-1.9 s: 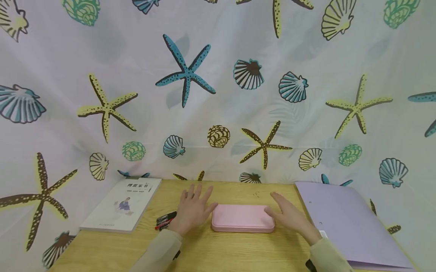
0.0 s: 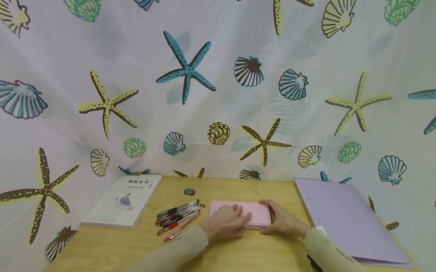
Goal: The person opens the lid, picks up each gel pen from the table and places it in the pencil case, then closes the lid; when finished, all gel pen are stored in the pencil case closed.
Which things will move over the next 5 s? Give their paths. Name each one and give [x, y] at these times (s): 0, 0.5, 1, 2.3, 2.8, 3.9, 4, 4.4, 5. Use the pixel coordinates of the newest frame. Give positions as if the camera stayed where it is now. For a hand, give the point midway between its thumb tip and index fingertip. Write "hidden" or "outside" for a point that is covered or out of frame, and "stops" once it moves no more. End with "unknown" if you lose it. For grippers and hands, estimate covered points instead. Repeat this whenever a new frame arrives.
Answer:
left hand: [230, 213] [232, 213] [233, 214] [236, 212] [232, 211] [218, 191] [218, 191] [217, 192] [217, 186]

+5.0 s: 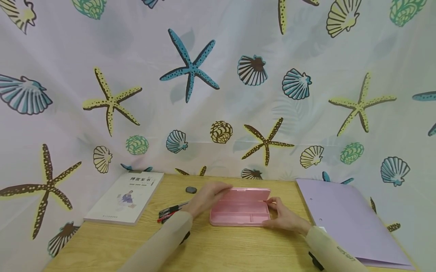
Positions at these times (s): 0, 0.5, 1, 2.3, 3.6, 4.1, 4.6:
left hand: [219, 185] [213, 175] [208, 174] [205, 172] [189, 194] [184, 209] [183, 215]

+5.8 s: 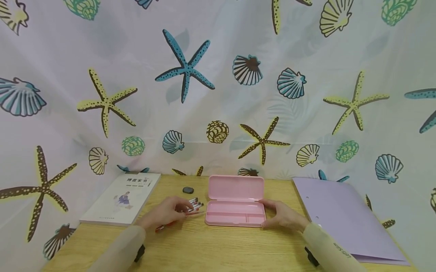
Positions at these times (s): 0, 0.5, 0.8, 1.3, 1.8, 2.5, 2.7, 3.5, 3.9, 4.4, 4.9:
slim red gel pen: [183, 216] [188, 204] [189, 204] [204, 200] [220, 200] [231, 205] [231, 207] [233, 212] stops
left hand: [182, 204] [183, 196] [187, 197] [199, 191] [207, 194] [213, 197] [215, 199] [213, 202] [212, 202] [213, 197] [203, 191]

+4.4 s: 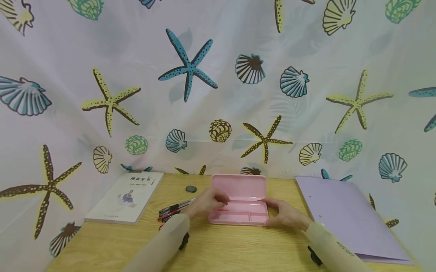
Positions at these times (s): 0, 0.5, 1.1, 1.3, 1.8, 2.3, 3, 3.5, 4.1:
red gel pen with grip: [182, 217] [182, 217] [182, 217] [182, 217] [182, 217] [183, 220] [187, 212] [202, 204] [216, 195]
left hand: [215, 196] [206, 190] [190, 194] [184, 197] [176, 206] [176, 212] [182, 204] [193, 197] [202, 190]

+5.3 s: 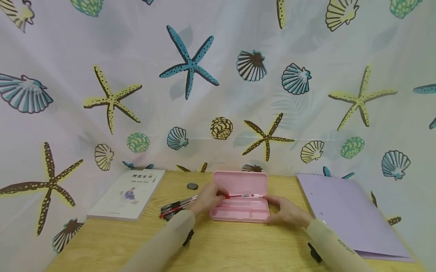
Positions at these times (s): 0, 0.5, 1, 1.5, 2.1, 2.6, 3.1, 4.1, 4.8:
red gel pen with grip: [236, 196] [235, 202] [236, 206] stops
left hand: [215, 190] [218, 194] [218, 197] [218, 196] [217, 192] [204, 191] [190, 196] [179, 202] [182, 205]

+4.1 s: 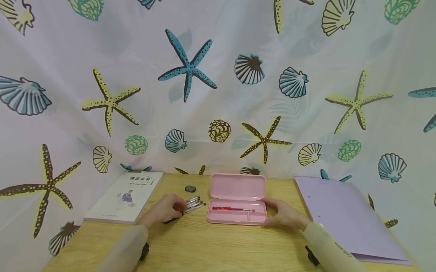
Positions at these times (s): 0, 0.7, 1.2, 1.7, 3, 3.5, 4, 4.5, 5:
black gel pen: [183, 212] [187, 215] [190, 209] [200, 199] [229, 202] [232, 204] stops
left hand: [177, 204] [180, 207] [183, 200] [191, 192] [212, 195] [216, 196] [215, 198] [214, 197] [214, 194]

